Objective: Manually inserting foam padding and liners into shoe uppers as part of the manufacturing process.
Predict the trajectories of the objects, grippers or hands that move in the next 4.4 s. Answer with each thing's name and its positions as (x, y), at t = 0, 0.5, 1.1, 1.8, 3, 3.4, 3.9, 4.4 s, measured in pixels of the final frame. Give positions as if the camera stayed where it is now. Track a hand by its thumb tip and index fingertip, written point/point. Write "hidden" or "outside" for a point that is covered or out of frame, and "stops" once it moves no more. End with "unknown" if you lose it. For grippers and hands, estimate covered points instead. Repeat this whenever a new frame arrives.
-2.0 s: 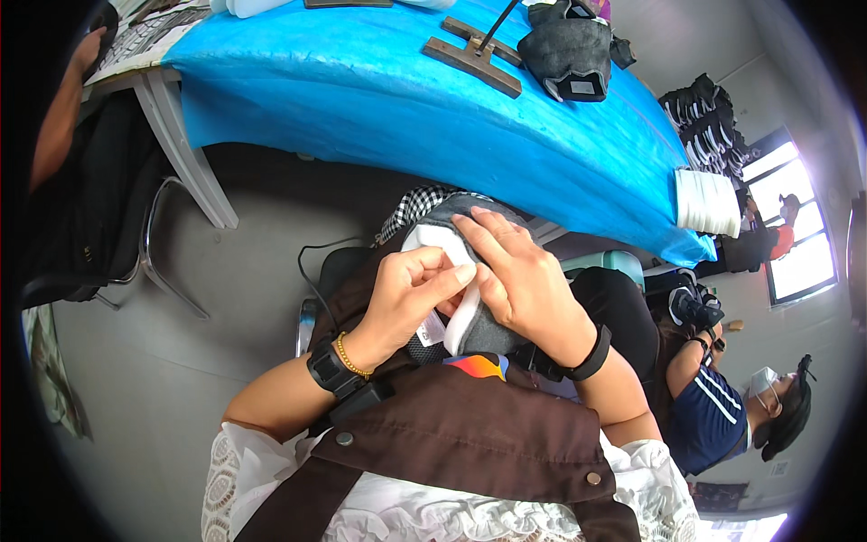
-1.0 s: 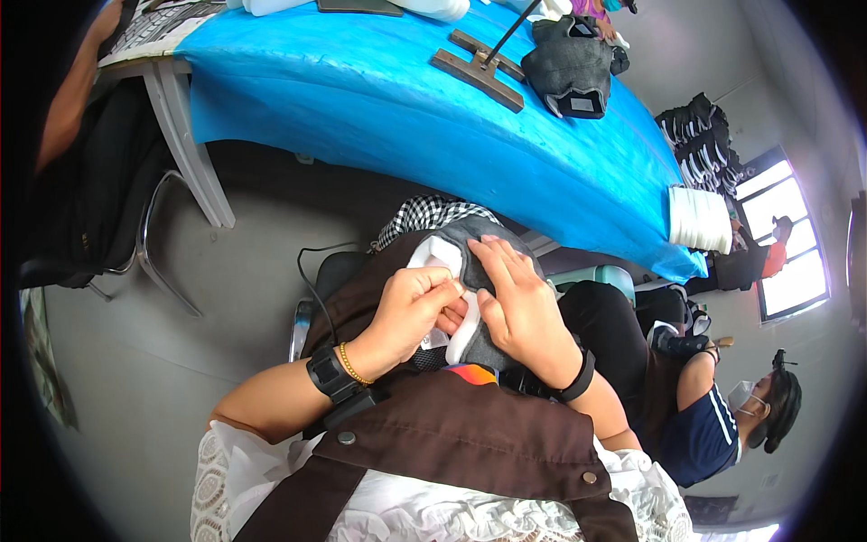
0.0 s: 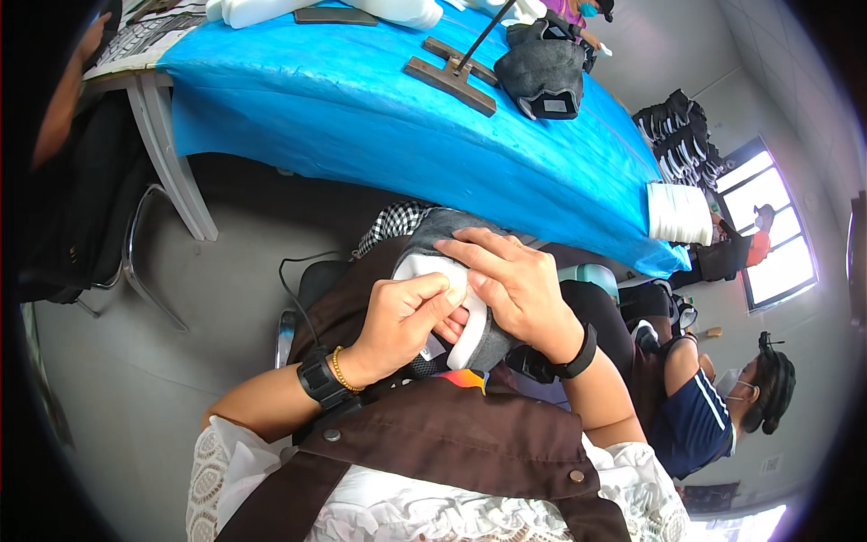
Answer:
dark navy shoe upper with grey lining: (467, 278) (458, 282) (477, 260) (526, 227) (501, 207) (565, 295) (539, 297) (528, 262)
left hand: (456, 287)/(461, 306) (450, 272)/(454, 305) (403, 245)/(415, 283) (411, 300)/(416, 264) (385, 203)/(380, 179) (537, 350)/(559, 290) (526, 280)/(539, 267) (506, 172)/(511, 163)
right hand: (474, 271)/(449, 238) (476, 282)/(448, 238) (561, 255)/(547, 231) (578, 315)/(563, 253) (543, 239)/(505, 215) (545, 275)/(516, 257) (551, 275)/(530, 261) (538, 241)/(521, 233)

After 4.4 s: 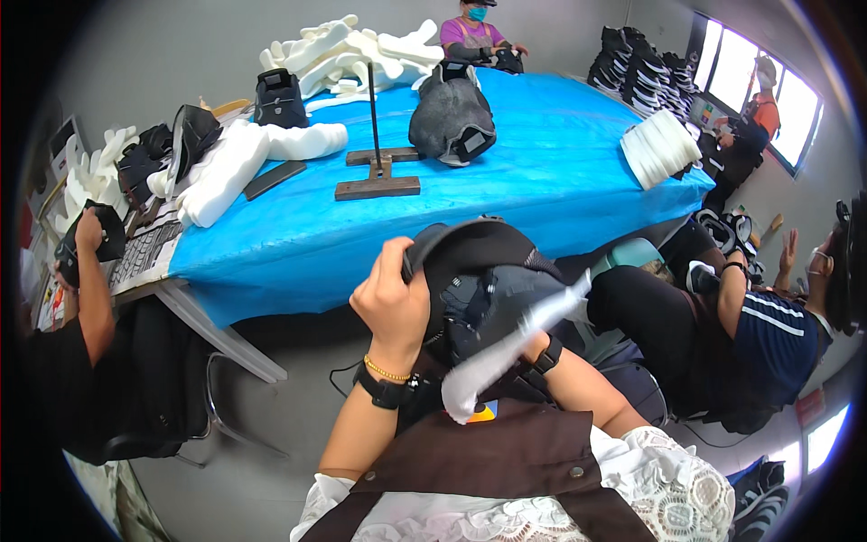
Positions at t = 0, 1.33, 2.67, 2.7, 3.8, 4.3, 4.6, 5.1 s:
dark navy shoe upper with grey lining: (488, 298) (448, 347) (410, 341) (409, 340) (410, 342) (412, 321) (390, 333) (422, 329)
left hand: (411, 247)/(407, 240) (439, 283)/(415, 266) (468, 373)/(440, 378) (465, 371)/(439, 376) (346, 292)/(356, 303) (375, 334)/(372, 321) (349, 351)/(346, 325) (375, 363)/(377, 348)
right hand: (506, 270)/(484, 273) (473, 340)/(453, 319) (449, 325)/(420, 347) (448, 329)/(421, 349) (475, 394)/(433, 372) (491, 336)/(461, 309) (509, 283)/(502, 260) (435, 340)/(433, 326)

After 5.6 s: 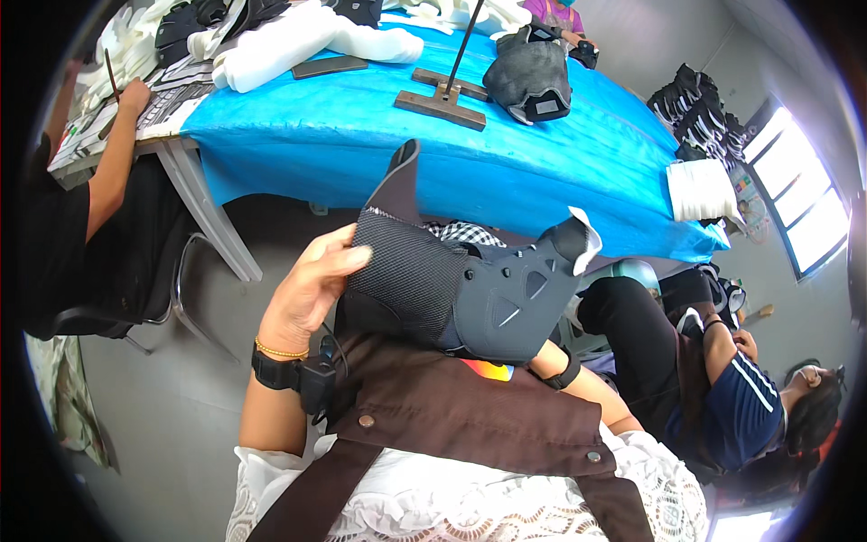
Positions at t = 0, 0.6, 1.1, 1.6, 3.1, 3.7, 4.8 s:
dark navy shoe upper with grey lining: (461, 287) (475, 291) (503, 307) (514, 309) (435, 276) (461, 243) (467, 262)
left hand: (370, 256)/(393, 224) (396, 270)/(405, 246) (425, 216)/(422, 234) (454, 236)/(442, 265) (356, 316)/(364, 310) (407, 201)/(405, 179) (453, 190)/(449, 179)
right hand: (470, 301)/(465, 280) (473, 298)/(460, 272) (475, 324)/(461, 289) (482, 332)/(463, 302) (457, 289)/(428, 292) (487, 219)/(452, 210) (445, 287)/(422, 284)

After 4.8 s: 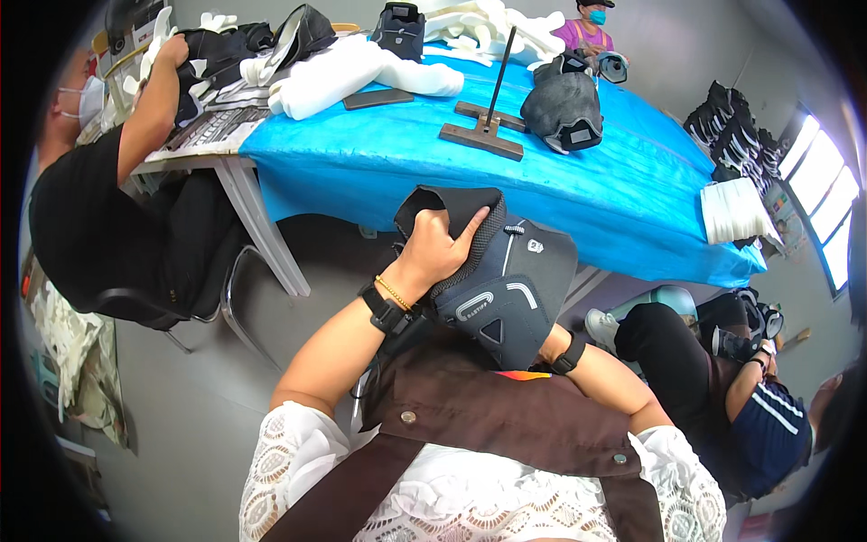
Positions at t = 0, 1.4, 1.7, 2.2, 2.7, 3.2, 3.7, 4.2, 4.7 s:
dark navy shoe upper with grey lining: (499, 278) (514, 267) (516, 262) (640, 140) (740, 198) (699, 212) (655, 151) (677, 134) (639, 140)
grey inside-out shoe upper: (562, 110) (562, 110) (562, 110) (562, 110) (567, 100) (607, 52) stops
left hand: (484, 212)/(481, 203) (483, 256)/(464, 254) (482, 239)/(457, 247) (433, 10)/(426, 12) (558, 138)/(555, 94) (550, 131)/(551, 115) (493, 116)/(490, 119) (505, 127)/(512, 119) (512, 103)/(563, 109)
right hand: (479, 302)/(459, 299) (505, 319)/(486, 296) (507, 294)/(487, 274) (665, 145)/(643, 119) (710, 232)/(709, 215) (684, 248)/(674, 232) (616, 158)/(601, 145) (585, 146)/(571, 130) (538, 192)/(530, 161)

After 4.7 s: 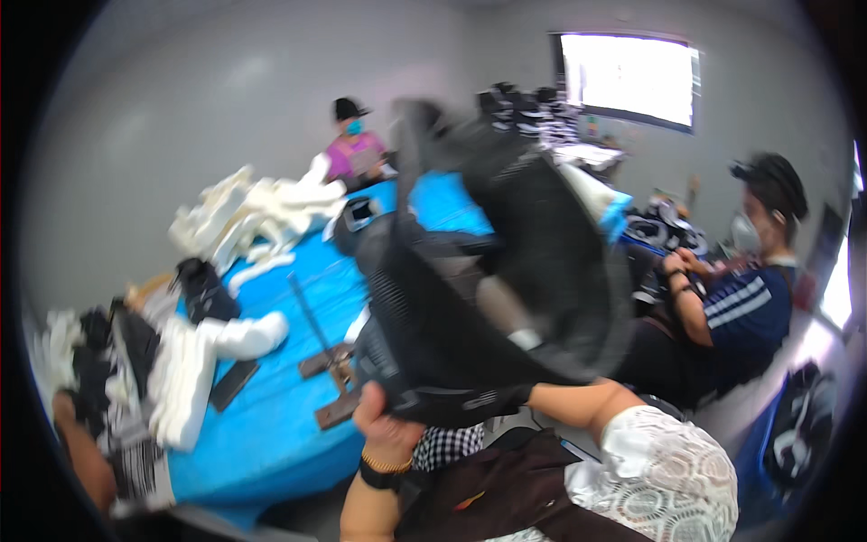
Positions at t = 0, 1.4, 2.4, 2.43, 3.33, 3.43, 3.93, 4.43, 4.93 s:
dark navy shoe upper with grey lining: (481, 291) (303, 289) (304, 281) (306, 282) (316, 281) (323, 283) (328, 286) (320, 278) (300, 289)
left hand: (356, 383)/(397, 328) (313, 324)/(303, 300) (313, 356)/(301, 325) (305, 356)/(297, 325) (260, 312)/(278, 295) (268, 306)/(287, 297) (298, 305)/(314, 304) (265, 306)/(290, 288) (278, 316)/(292, 296)
right hand: (429, 399)/(402, 378) (305, 233)/(304, 239) (327, 216)/(314, 228) (330, 216)/(317, 228) (346, 213)/(328, 234) (336, 251)/(324, 244) (308, 257)/(291, 244) (370, 225)/(355, 232) (305, 234)/(302, 243)

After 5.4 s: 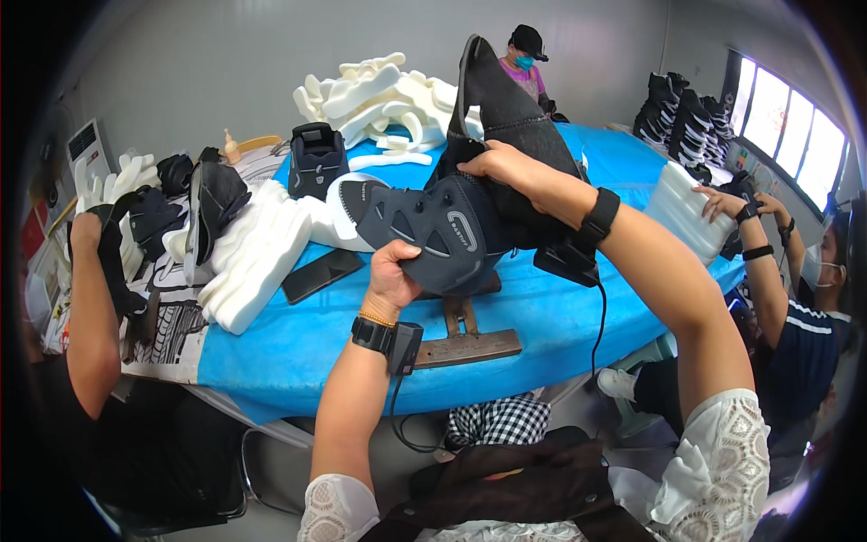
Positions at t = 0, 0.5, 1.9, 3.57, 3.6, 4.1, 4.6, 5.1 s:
dark navy shoe upper with grey lining: (458, 210) (462, 217) (485, 210) (472, 228) (475, 227) (466, 231) (464, 229) (456, 238)
left hand: (408, 241)/(437, 220) (412, 244)/(443, 223) (439, 257)/(473, 236) (448, 266)/(472, 256) (447, 267)/(473, 256) (442, 276)/(473, 260) (427, 277)/(471, 256) (409, 269)/(437, 240)
right hand: (454, 165)/(461, 169) (455, 165)/(458, 176) (527, 109)/(504, 146) (488, 156)/(473, 174) (489, 154)/(473, 172) (481, 156)/(472, 172) (480, 172)/(468, 184) (482, 192)/(466, 201)

